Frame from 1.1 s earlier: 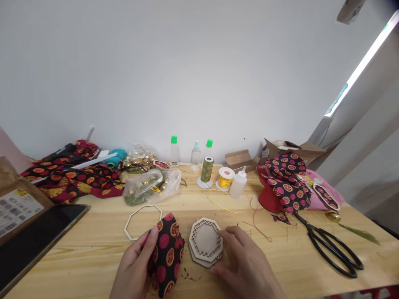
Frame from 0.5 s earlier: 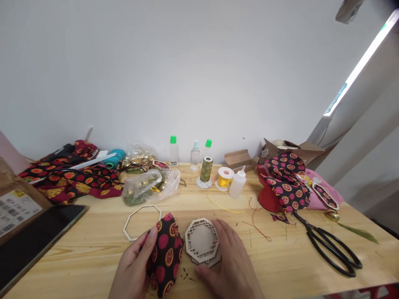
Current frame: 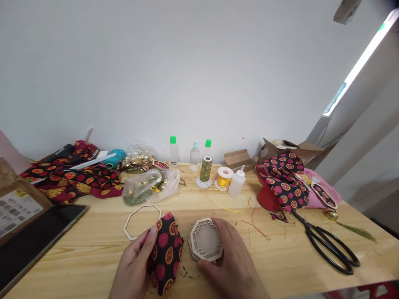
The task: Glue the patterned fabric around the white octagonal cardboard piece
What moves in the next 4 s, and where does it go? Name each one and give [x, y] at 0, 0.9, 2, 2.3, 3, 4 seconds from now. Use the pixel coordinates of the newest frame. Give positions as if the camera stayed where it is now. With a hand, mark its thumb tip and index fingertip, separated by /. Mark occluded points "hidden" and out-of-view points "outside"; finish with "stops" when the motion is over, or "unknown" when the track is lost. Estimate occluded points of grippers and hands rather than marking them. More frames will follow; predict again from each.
black fabric piece with pink and orange circles: [165, 252] [124, 246] [118, 255] [122, 253] [122, 251] [126, 245]
white octagonal cardboard piece: [204, 244] [204, 244] [204, 245] [205, 243] [203, 243] [200, 233]
thin octagonal ring frame: [143, 223] [143, 223] [203, 246] [205, 244] [205, 244] [276, 235]
left hand: [162, 231]/[162, 225] [96, 239]/[107, 224] [98, 245]/[107, 228] [101, 243]/[110, 226] [103, 242]/[110, 225] [117, 231]/[123, 220]
right hand: [208, 260]/[210, 221] [193, 259]/[199, 214] [218, 269]/[202, 221] [218, 262]/[202, 218] [216, 265]/[201, 222] [274, 239]/[267, 217]

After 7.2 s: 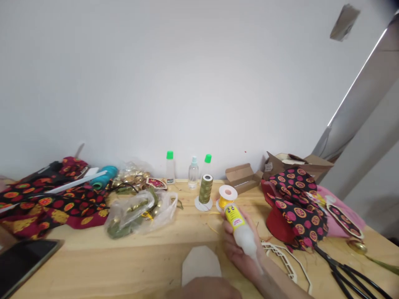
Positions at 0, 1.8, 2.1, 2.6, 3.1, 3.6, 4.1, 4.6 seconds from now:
black fabric piece with pink and orange circles: hidden outside [133, 293] [163, 279] [155, 278] [152, 276] [152, 281] [153, 281]
white octagonal cardboard piece: [201, 267] [201, 267] [201, 267] [201, 267] [201, 267] [202, 276] stops
white glue bottle with yellow label: [241, 230] [231, 222] [231, 215] [229, 217] [228, 218] [219, 212] [217, 216] [214, 218]
left hand: outside [131, 271]/[136, 269] outside [171, 257]/[174, 275] [170, 252]/[186, 259] [168, 250]/[190, 247] [167, 257]/[187, 259] [167, 257]/[185, 264]
right hand: [238, 206]/[225, 213] [233, 198]/[219, 206] [241, 201]/[230, 200] [221, 212]/[222, 206] [220, 219]/[223, 207] [208, 217]/[215, 203] [204, 223]/[214, 207] [201, 226]/[210, 214]

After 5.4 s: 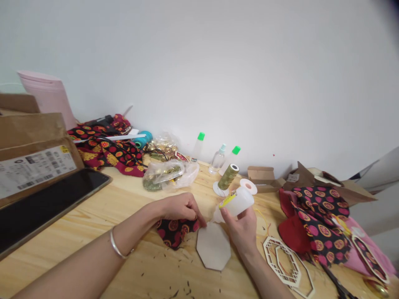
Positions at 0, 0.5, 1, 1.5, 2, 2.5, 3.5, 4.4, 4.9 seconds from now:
black fabric piece with pink and orange circles: [176, 232] [176, 232] [177, 232] [177, 232] [177, 232] [176, 232] [176, 232] [176, 233] [176, 244]
left hand: [191, 219]/[204, 228] [189, 219]/[206, 228] [190, 219]/[207, 226] [190, 218]/[208, 226] [189, 218]/[207, 227] [189, 218]/[207, 226] [190, 218]/[207, 227] [189, 219]/[205, 229] [188, 229]/[193, 245]
right hand: [221, 206]/[229, 201] [224, 207]/[232, 196] [219, 212]/[227, 198] [218, 212]/[226, 197] [218, 210]/[225, 199] [214, 213]/[222, 198] [217, 213]/[220, 204] stops

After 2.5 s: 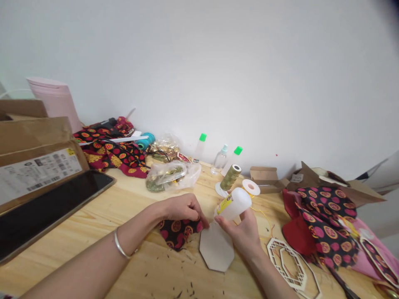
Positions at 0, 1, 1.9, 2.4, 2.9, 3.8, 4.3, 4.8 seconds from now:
black fabric piece with pink and orange circles: [179, 233] [179, 233] [179, 233] [179, 245] [177, 250] [176, 250] [177, 250] [184, 259]
left hand: [192, 219]/[210, 227] [193, 219]/[210, 228] [192, 220]/[208, 230] [191, 230]/[196, 246] [191, 237]/[188, 244] [192, 235]/[187, 237] [191, 235]/[186, 236] unknown
right hand: [217, 214]/[225, 199] [220, 214]/[223, 205] [218, 214]/[221, 207] [220, 212]/[222, 205] [221, 211]/[222, 207] [222, 216]/[224, 211] [222, 217]/[224, 211] [222, 213]/[224, 207]

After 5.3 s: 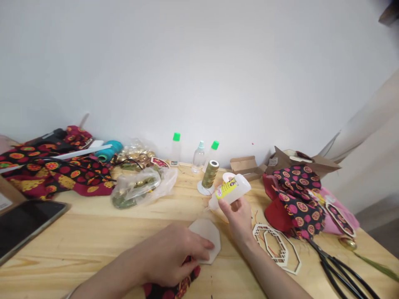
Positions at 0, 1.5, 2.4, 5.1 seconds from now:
black fabric piece with pink and orange circles: [173, 287] [193, 276] [192, 279] [195, 281]
white glue bottle with yellow label: [230, 191] [219, 195] stops
left hand: [198, 265]/[212, 275] [198, 254]/[212, 243] [195, 254]/[210, 246] [193, 254]/[209, 247]
right hand: [218, 198]/[221, 191] [210, 205]/[213, 198] [211, 203]/[217, 193] [208, 204]/[211, 199]

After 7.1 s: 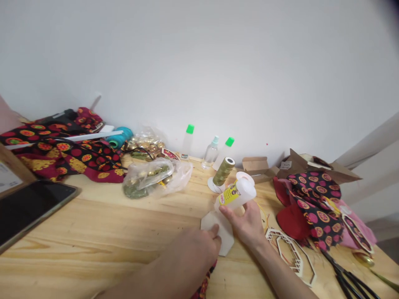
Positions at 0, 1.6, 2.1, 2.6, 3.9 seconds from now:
white octagonal cardboard piece: [217, 233] [217, 233] [216, 233] [216, 234] [218, 225]
right hand: [221, 204]/[223, 199] [222, 204]/[226, 198] [226, 200]/[228, 195] [228, 198]/[229, 190] [230, 198]/[234, 185]

